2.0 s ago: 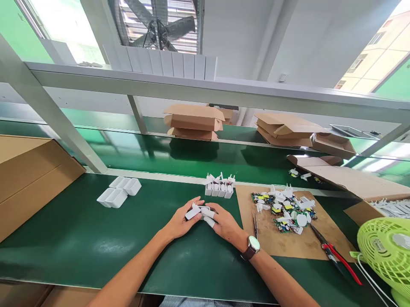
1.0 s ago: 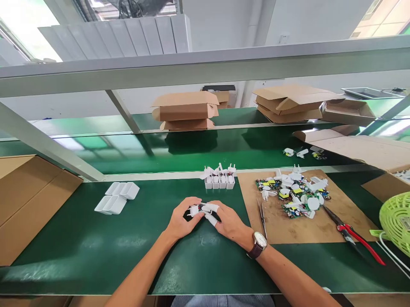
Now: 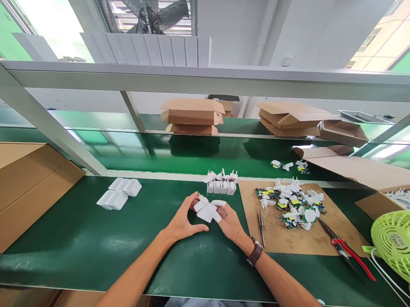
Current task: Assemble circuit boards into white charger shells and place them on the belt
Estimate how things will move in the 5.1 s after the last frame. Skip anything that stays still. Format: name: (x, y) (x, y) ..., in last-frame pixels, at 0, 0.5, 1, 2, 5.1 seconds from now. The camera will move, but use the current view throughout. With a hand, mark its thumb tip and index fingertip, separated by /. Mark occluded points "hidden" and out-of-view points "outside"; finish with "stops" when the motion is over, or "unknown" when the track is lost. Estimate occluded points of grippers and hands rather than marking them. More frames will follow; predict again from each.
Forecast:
white charger with plug cap: (205, 210) (205, 213) (206, 213) (204, 208) (202, 185)
bunch of circuit boards with plug caps: (289, 165) (289, 165) (289, 165) (289, 165) (232, 155)
left hand: (206, 226)/(198, 194) (206, 223)/(204, 200) (208, 223)/(206, 201) (208, 221)/(193, 189) (198, 191)/(197, 179)
right hand: (210, 211)/(208, 204) (209, 210)/(203, 213) (209, 210)/(202, 212) (212, 216)/(206, 214) (236, 161)/(232, 158)

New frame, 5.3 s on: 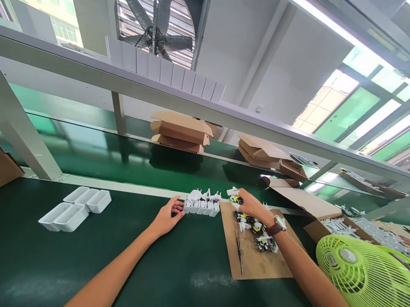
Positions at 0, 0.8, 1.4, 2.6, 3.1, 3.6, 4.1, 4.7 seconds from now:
white charger with plug cap: (187, 205) (186, 197) (177, 172) (162, 173) stops
row of assembled white chargers: (204, 205) (202, 197) (190, 173) (177, 175) stops
bunch of circuit boards with plug caps: (235, 199) (236, 214) (236, 214) hidden hidden hidden hidden hidden
pair of empty white charger shells: (64, 217) (64, 217) (64, 217) (64, 217) (83, 200) (111, 197) (118, 200) (118, 200)
white charger shell: (100, 201) (100, 201) (100, 201) (100, 201) (119, 203) (136, 201) (147, 204) (183, 217)
left hand: (183, 210)/(181, 197) (186, 209)/(179, 189) (177, 180)/(169, 167) (72, 221)/(48, 207) (120, 210)/(107, 199) (141, 204)/(125, 193) (154, 205)/(147, 198) (187, 224)/(181, 226)
right hand: (241, 204)/(233, 198) (208, 210)/(207, 197) (196, 189)/(197, 178) (186, 232)/(178, 228) (187, 235)/(177, 234) (179, 239)/(174, 237) (177, 241)/(174, 242) (210, 232)/(207, 223)

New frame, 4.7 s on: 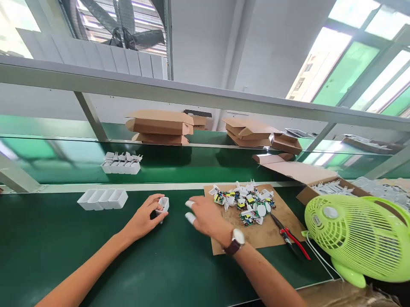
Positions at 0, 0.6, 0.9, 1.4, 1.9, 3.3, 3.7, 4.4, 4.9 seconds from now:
white charger shell: (163, 206) (161, 214) (161, 215) (160, 214) (161, 217) (161, 219) (162, 219) stops
circuit board with white plug cap: hidden (213, 200) (206, 197) (174, 223) (176, 220) (169, 214) stops
left hand: (164, 211)/(159, 214) (161, 222)/(160, 224) (161, 221)/(160, 223) (161, 221)/(162, 211) (162, 224)/(161, 204) (161, 222)/(164, 205) (161, 222)/(167, 205) stops
right hand: (189, 215)/(187, 207) (218, 201)/(214, 196) (210, 200)/(203, 195) (188, 205)/(183, 202) (184, 228)/(179, 211) (183, 223)/(174, 210) (182, 225)/(174, 208) (180, 224)/(174, 210) (180, 224)/(173, 211)

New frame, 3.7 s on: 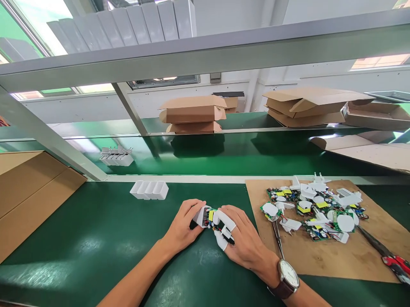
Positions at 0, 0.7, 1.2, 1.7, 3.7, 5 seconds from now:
left hand: (201, 219)/(206, 203) (201, 220)/(207, 205) (204, 220)/(209, 205) (203, 220)/(206, 204) (212, 226)/(213, 209) (207, 228)/(195, 196)
right hand: (225, 228)/(217, 211) (224, 227)/(216, 212) (224, 227)/(215, 213) (224, 227)/(216, 209) (226, 225)/(220, 218) (222, 225)/(212, 221)

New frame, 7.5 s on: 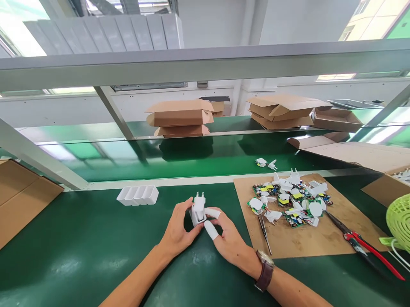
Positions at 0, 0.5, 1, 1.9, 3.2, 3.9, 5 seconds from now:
white charger shell: (198, 213) (214, 189) (217, 191) stops
circuit board with white plug cap: (199, 207) (214, 185) (217, 186) stops
white charger shell: (151, 195) (151, 195) (151, 192) (191, 210) (184, 206) (183, 207) (186, 210)
left hand: (199, 221)/(192, 199) (218, 198)/(211, 179) (156, 194)/(154, 186) (194, 216)/(191, 216) (189, 213)/(185, 213) (192, 213)/(188, 210) (189, 219)/(185, 195)
right hand: (208, 223)/(201, 210) (210, 246)/(199, 247) (210, 248)/(199, 251) (249, 201)/(248, 193) (208, 222)/(208, 224) (207, 226)/(208, 226) (212, 227)/(202, 208)

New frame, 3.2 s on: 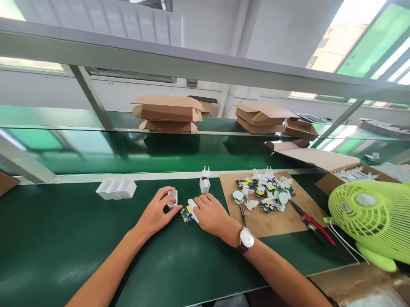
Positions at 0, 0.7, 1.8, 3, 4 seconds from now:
white charger shell: (172, 199) (181, 198) (175, 201) (179, 206) (183, 205)
circuit board with white plug cap: (188, 214) (187, 213) (191, 213) (192, 204) (192, 204)
left hand: (178, 204)/(174, 205) (182, 204)/(177, 201) (178, 211)/(175, 188) (187, 217)/(182, 188) (182, 213)/(185, 192)
right hand: (196, 212)/(196, 214) (195, 216)/(195, 216) (200, 216)/(192, 199) (200, 212)/(197, 197) (203, 213)/(195, 196)

